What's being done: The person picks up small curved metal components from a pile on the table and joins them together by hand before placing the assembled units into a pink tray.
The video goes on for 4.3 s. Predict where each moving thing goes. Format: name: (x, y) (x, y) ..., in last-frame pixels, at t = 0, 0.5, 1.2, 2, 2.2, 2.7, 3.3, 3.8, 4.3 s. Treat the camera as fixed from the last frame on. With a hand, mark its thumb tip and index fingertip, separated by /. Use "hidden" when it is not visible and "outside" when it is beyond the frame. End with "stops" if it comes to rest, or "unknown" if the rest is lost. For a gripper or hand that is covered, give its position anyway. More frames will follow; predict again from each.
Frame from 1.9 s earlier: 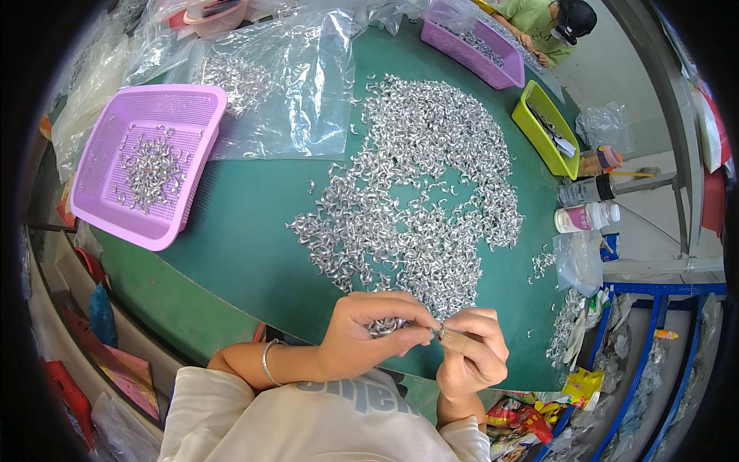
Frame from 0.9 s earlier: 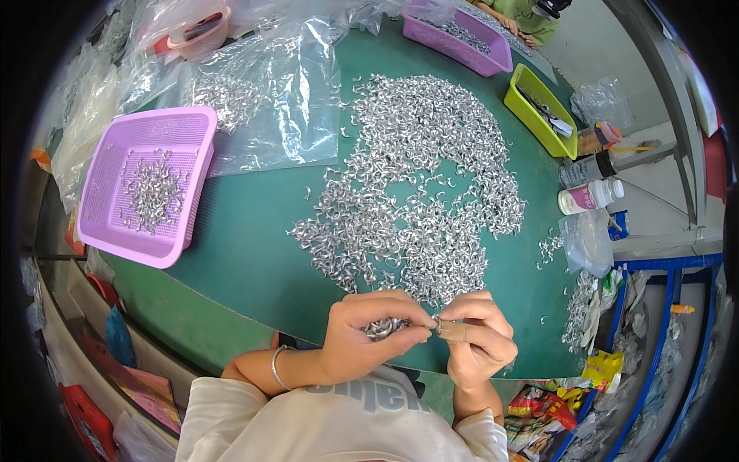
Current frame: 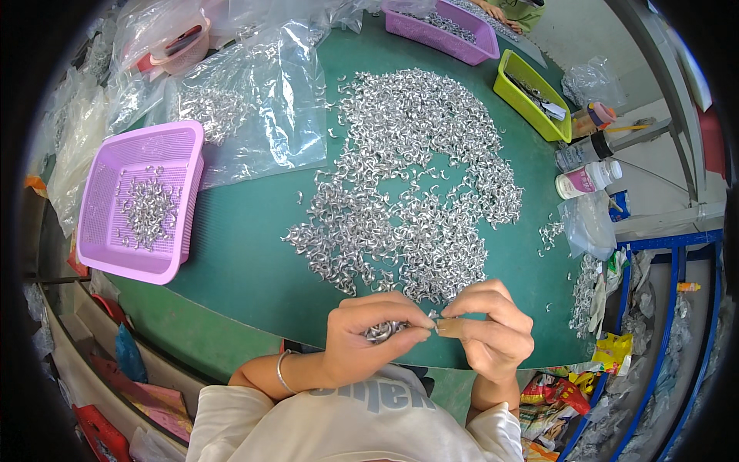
small curved metal piece: (435, 328) (434, 327) (435, 333) (439, 340) (439, 344) (438, 343) (438, 343) (429, 302) (427, 298)
right hand: (454, 332)/(445, 320) (455, 333)/(446, 319) (446, 333)/(441, 325) (446, 342)/(441, 332) (448, 344)/(443, 333) (457, 349)/(448, 335) (453, 348)/(444, 336) (464, 302)/(468, 297) (441, 314)/(448, 298)

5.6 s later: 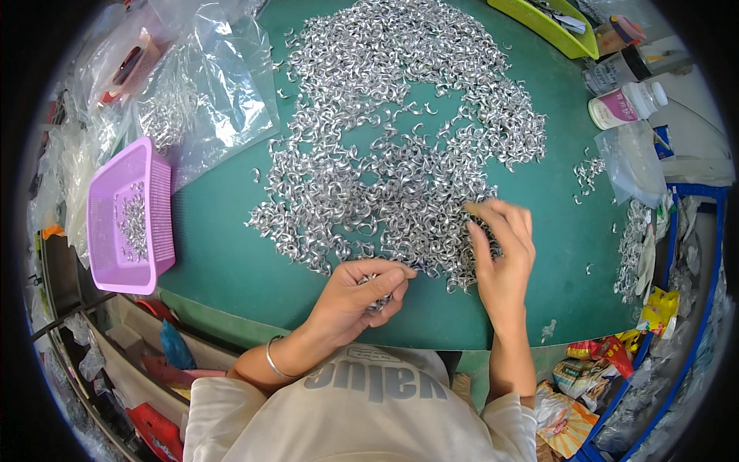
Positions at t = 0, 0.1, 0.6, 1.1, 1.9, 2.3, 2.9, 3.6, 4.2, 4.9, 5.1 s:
handful of curved silver metal pieces: (374, 295) (374, 294) (385, 285) (387, 293) (385, 303) (164, 249) (290, 293) (297, 127) hidden hidden hidden
small curved metal piece: hidden hidden (449, 284) (445, 292) (444, 302) (184, 204) hidden hidden hidden hidden hidden
left hand: (396, 269)/(410, 280) (398, 271)/(411, 283) (428, 296)/(428, 271) (424, 298)/(429, 289) (424, 308)/(433, 296) (177, 216)/(175, 206) (290, 249)/(322, 254) (296, 93)/(318, 95) (172, 68)/(175, 64) (270, 141)/(313, 98) (355, 249)/(370, 228)
right hand: (473, 227)/(472, 210) (461, 214)/(459, 198) (448, 273)/(451, 266) (433, 300)/(446, 282) (430, 311)/(450, 290) (479, 258)/(483, 245) (433, 214)/(432, 191) (436, 233)/(440, 211) (430, 235)/(433, 214) (423, 214)/(425, 198) (439, 214)/(440, 203)

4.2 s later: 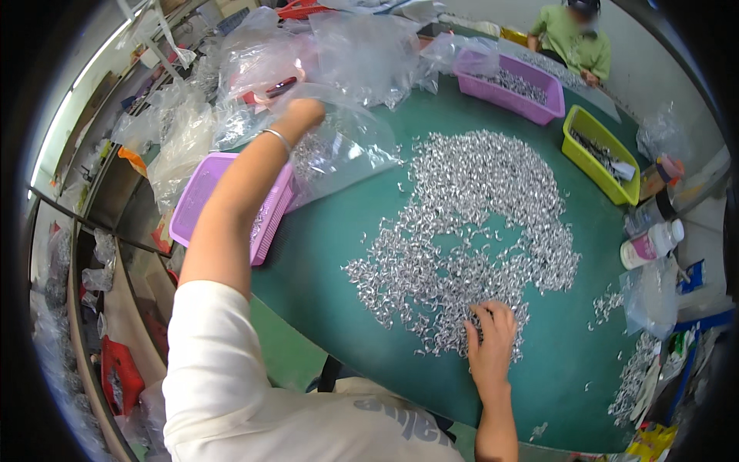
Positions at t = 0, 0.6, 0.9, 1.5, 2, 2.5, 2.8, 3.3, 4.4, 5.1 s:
small curved metal piece: hidden hidden (475, 307) (463, 336) hidden hidden hidden hidden hidden hidden
small curved metal piece: hidden hidden hidden hidden hidden hidden (494, 378) (486, 388) (457, 404) hidden
left hand: (306, 116)/(309, 113) (389, 222)/(426, 206) (413, 315)/(429, 304) (446, 346)/(458, 321) (411, 305)/(432, 278) (407, 331)/(428, 326) (398, 303)/(410, 297) (431, 373)/(452, 358) (450, 403)/(459, 397) (244, 228)/(240, 221)
right hand: (466, 324)/(473, 309) (466, 307)/(471, 296) (477, 310)/(480, 301) (466, 345)/(473, 334) (477, 362)/(505, 335) (453, 383)/(458, 363) (507, 368)/(512, 364) (491, 387)/(491, 378) (452, 408)/(458, 398) (496, 389)/(506, 380)

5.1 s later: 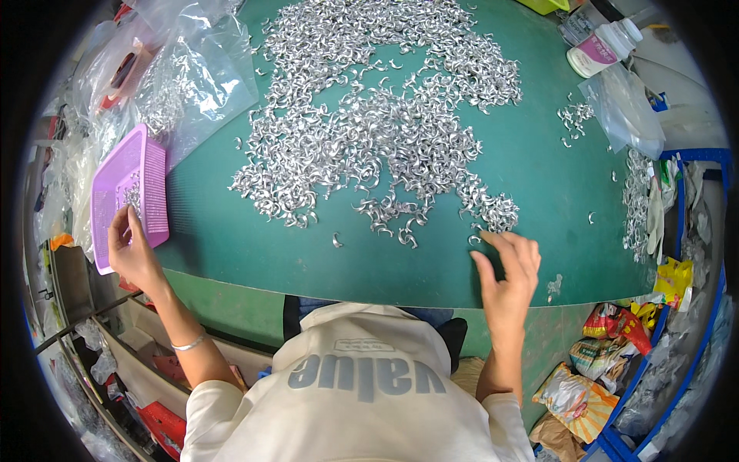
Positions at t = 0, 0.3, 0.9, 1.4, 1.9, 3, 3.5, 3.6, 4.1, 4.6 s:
small curved metal piece: (473, 239) (464, 242) (433, 280) (436, 285) (401, 257) (395, 262) hidden hidden hidden hidden
small curved metal piece: hidden hidden hidden hidden hidden (441, 272) (144, 191) hidden hidden hidden
small curved metal piece: hidden hidden hidden hidden hidden hidden hidden hidden (506, 215) (453, 265)
left hand: (135, 208)/(130, 204) (302, 237)/(297, 214) (423, 283)/(428, 268) (426, 295)/(430, 273) (405, 261)/(420, 255) (432, 282)/(435, 272) (139, 196)/(137, 193) (127, 206)/(122, 206) (268, 208)/(271, 198) (436, 279)/(446, 257)
right hand: (481, 252)/(490, 238) (466, 250)/(471, 241) (427, 291)/(437, 273) (435, 288)/(439, 277) (478, 232)/(482, 221) (438, 281)/(445, 269) (490, 235)/(516, 207) (475, 235)/(493, 208) (498, 232)/(502, 226) (455, 266)/(455, 257)

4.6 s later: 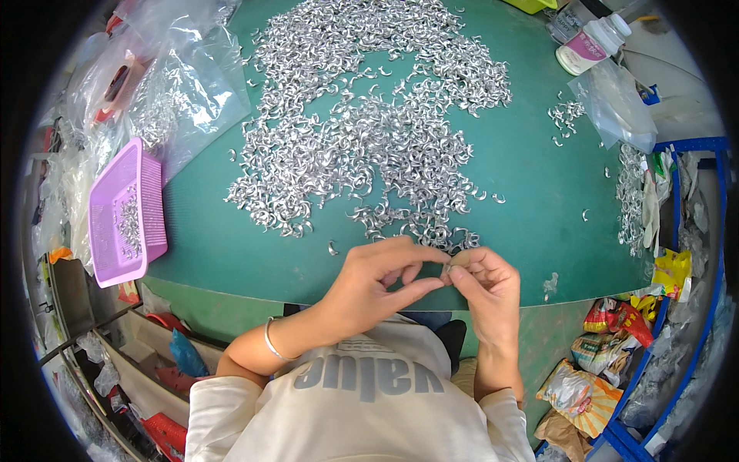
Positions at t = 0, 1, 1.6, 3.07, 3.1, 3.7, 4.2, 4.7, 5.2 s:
small curved metal piece: (499, 199) (484, 221) (429, 275) (403, 257) (402, 258) (404, 270) (406, 273) hidden hidden
small curved metal piece: hidden hidden hidden (447, 266) (449, 266) (453, 281) (454, 285) (411, 262) hidden
left hand: (432, 284)/(441, 261) (141, 212)/(133, 200) (422, 282)/(423, 270) (434, 267)/(440, 260) (434, 268)/(439, 261) (436, 289)/(446, 275) (439, 283)/(445, 282) (415, 265)/(430, 266) (417, 248)/(434, 249)
right hand: (451, 270)/(450, 261) (493, 231)/(488, 218) (439, 281)/(436, 266) (450, 273)/(458, 261) (449, 274)/(459, 260) (446, 283)/(461, 268) (449, 286)/(456, 273) (484, 200)/(487, 187) (491, 210)/(494, 203)

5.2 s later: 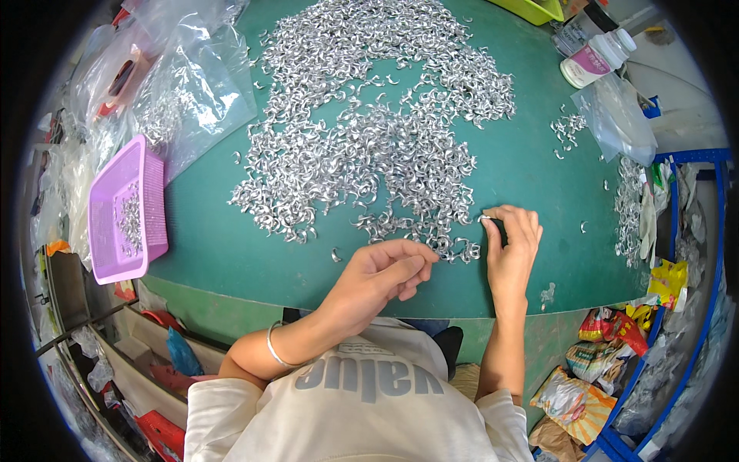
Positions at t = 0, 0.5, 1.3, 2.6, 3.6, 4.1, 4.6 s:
small curved metal piece: (484, 217) (443, 280) (414, 279) hidden hidden hidden hidden
small curved metal piece: hidden hidden hidden (448, 292) (448, 303) stops
left hand: (419, 258)/(435, 259) (432, 287)/(442, 270) (412, 273)/(416, 273) (433, 302)/(441, 288) (436, 315)/(441, 301) (439, 322)/(444, 307) (434, 324)/(442, 307)
right hand: (490, 221)/(494, 214) (444, 284)/(445, 276) (499, 255)/(501, 243) (443, 298)/(455, 280) (444, 307)/(451, 293) (439, 312)/(445, 298) (437, 312)/(446, 296)

